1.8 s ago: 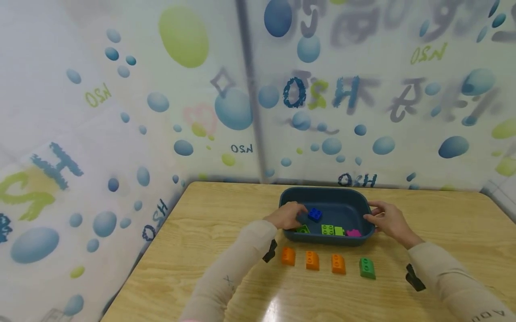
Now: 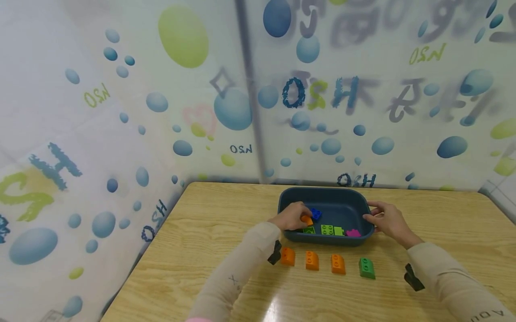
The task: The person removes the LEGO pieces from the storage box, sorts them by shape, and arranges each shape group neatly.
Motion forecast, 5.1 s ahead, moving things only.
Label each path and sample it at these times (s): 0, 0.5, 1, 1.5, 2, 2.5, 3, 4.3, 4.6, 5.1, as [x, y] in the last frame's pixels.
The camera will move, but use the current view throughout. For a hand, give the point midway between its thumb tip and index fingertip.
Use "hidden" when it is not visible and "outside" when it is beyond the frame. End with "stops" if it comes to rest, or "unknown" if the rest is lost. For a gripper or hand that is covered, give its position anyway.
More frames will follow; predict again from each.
orange curved brick: [307, 220] [312, 221] [305, 221] [306, 220] [307, 221] [303, 214] [296, 215] [266, 251] stops
left hand: [306, 221] [312, 222] [307, 220] [306, 221] [307, 222] [304, 216] [298, 216] [267, 254] stops

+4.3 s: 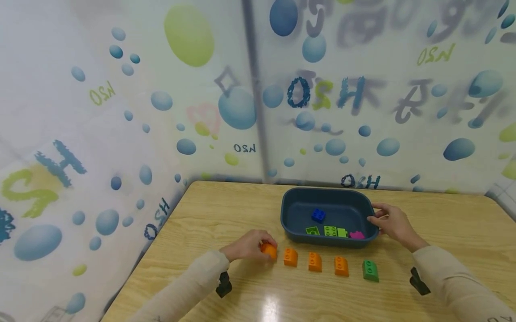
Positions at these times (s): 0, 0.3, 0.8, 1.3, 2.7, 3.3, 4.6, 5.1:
left hand: [270, 254] [269, 255] [270, 254] [265, 255] [265, 254] [275, 227] [313, 227] [316, 232]

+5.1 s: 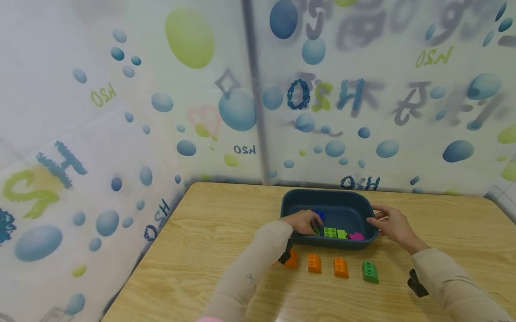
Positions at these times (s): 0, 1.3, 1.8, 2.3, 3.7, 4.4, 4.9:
lime green square brick: [316, 232] [315, 229] [311, 226] [312, 221] [344, 260] [376, 318] [378, 315]
left hand: [316, 233] [315, 232] [310, 227] [311, 221] [340, 260] [373, 319] [375, 316]

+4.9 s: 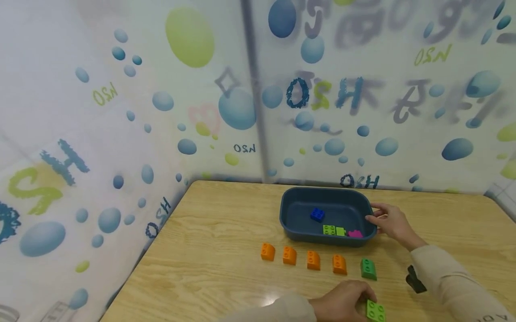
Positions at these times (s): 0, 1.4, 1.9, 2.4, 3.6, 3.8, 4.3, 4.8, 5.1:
lime green square brick: [376, 311] [380, 309] [376, 303] stops
left hand: [372, 312] [374, 309] [368, 305] [366, 303] [358, 263] [355, 239] [354, 228] [355, 232] [353, 234]

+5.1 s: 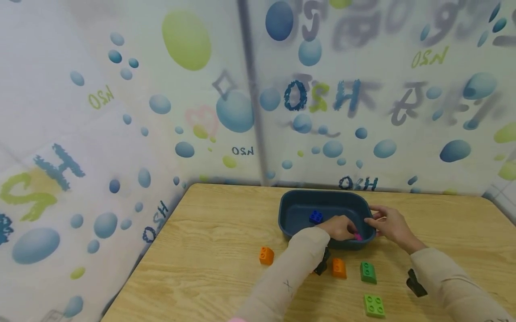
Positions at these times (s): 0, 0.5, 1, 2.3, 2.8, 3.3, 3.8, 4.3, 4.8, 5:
magenta square brick: [357, 237] [357, 236] [357, 228] [345, 300] [344, 306] stops
left hand: [353, 237] [352, 237] [356, 228] [346, 302] [344, 311] [345, 309] [346, 307] [346, 307] [344, 304] [338, 297]

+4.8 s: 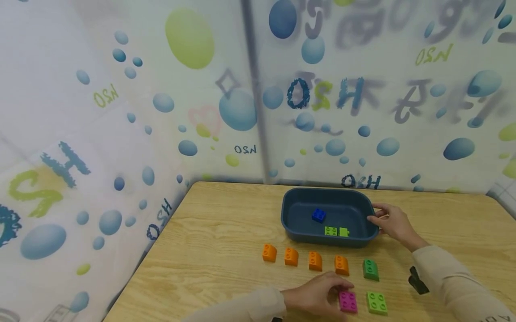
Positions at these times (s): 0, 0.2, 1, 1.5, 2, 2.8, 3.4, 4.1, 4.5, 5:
blue square brick: [318, 216] [318, 216] [318, 216] [320, 215] [320, 216] [318, 220] [313, 213] [314, 229] [312, 259] [316, 295]
left hand: [346, 301] [341, 294] [315, 210] [316, 213] [319, 215] [317, 219] [311, 214] [312, 232] [309, 260] [315, 297]

